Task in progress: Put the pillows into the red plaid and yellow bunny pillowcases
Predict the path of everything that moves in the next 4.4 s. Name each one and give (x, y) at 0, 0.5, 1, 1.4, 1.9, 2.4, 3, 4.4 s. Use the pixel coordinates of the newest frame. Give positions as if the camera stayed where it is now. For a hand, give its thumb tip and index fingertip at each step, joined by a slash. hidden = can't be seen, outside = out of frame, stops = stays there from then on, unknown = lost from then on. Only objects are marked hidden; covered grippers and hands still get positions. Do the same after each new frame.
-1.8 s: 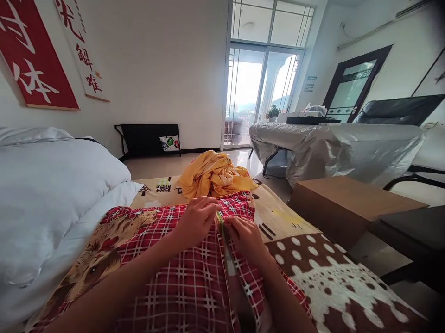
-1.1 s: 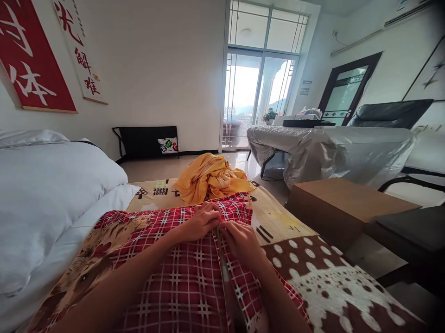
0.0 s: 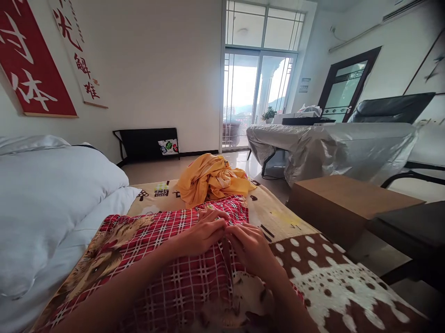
pillow in red plaid pillowcase: (177, 270) (177, 268) (180, 265) (177, 260) (175, 261) (174, 262) (175, 262) (176, 254)
left hand: (226, 231)/(228, 235) (224, 227)/(224, 234) (217, 217)/(218, 223) (213, 215)/(219, 216) (221, 268)/(225, 267) (226, 281)/(225, 275) (227, 294)/(232, 287) (224, 235)/(224, 243)
right hand: (227, 234)/(225, 237) (229, 237)/(226, 244) (232, 250)/(235, 259) (232, 256)/(238, 267) (232, 259)/(238, 271) (230, 258)/(234, 266) (234, 259)/(239, 268) (233, 257)/(232, 262)

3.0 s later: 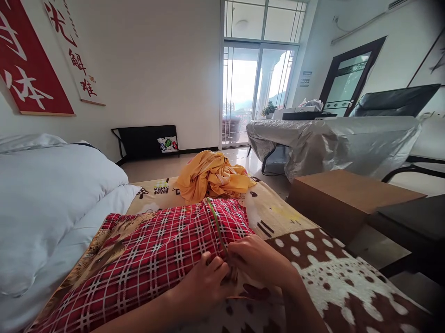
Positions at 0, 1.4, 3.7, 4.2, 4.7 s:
pillow in red plaid pillowcase: (174, 259) (175, 252) (158, 265) (163, 264) (160, 270)
left hand: (226, 289)/(232, 283) (223, 232)/(223, 240) (83, 272)/(89, 258) unknown
right hand: (233, 256)/(239, 265) (232, 253)/(231, 258) (206, 211)/(210, 213) (202, 202)/(207, 203) (204, 190)/(208, 194)

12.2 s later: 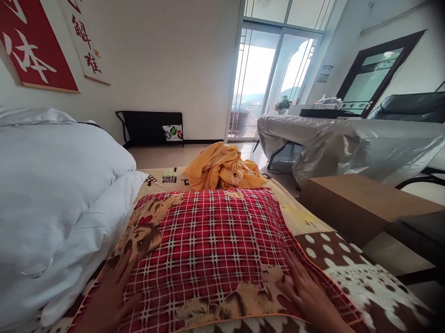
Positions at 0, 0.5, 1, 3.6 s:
pillow in red plaid pillowcase: (209, 254) (195, 257) (204, 253) (205, 251)
left hand: (138, 290)/(136, 258) (102, 328)/(107, 294) (130, 252)/(148, 238) (188, 192)/(181, 197)
right hand: (277, 279)/(281, 251) (261, 224)/(260, 202) (197, 216)/(202, 201) (236, 191)/(233, 186)

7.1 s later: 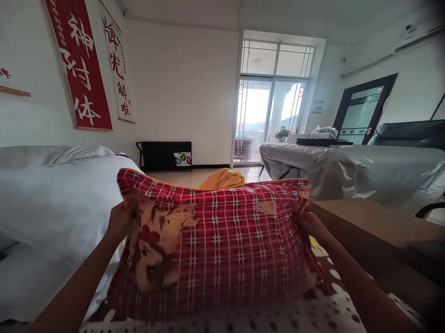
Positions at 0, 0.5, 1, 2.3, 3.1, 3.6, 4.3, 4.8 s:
pillow in red plaid pillowcase: (216, 245) (230, 211) (224, 262) (221, 271) (215, 262) (219, 268) (214, 263) (220, 259)
left hand: (141, 196)/(139, 202) (140, 207)/(143, 204) (135, 259)/(145, 263) (171, 239)/(172, 229) (195, 298)/(198, 259) (136, 318)/(145, 290) (192, 231)/(200, 223) (214, 220)/(211, 226)

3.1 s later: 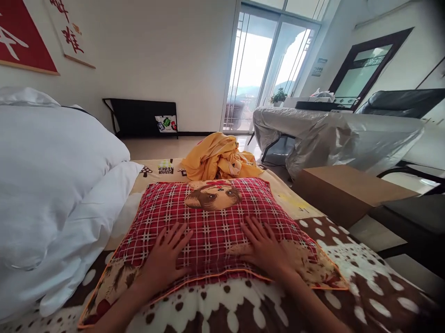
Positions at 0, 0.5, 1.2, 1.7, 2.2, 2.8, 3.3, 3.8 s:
left hand: (190, 268)/(192, 232) (126, 293)/(133, 265) (184, 206)/(192, 195) (207, 190)/(204, 195) (176, 188)/(177, 191) (157, 198)/(160, 193) (198, 193)/(200, 182) (190, 203)/(189, 192)
right hand: (242, 257)/(242, 224) (306, 274)/(299, 252) (245, 192)/(242, 183) (213, 189)/(213, 193) (254, 193)/(249, 191) (263, 193)/(267, 188) (248, 186)/(244, 179) (251, 200)/(250, 192)

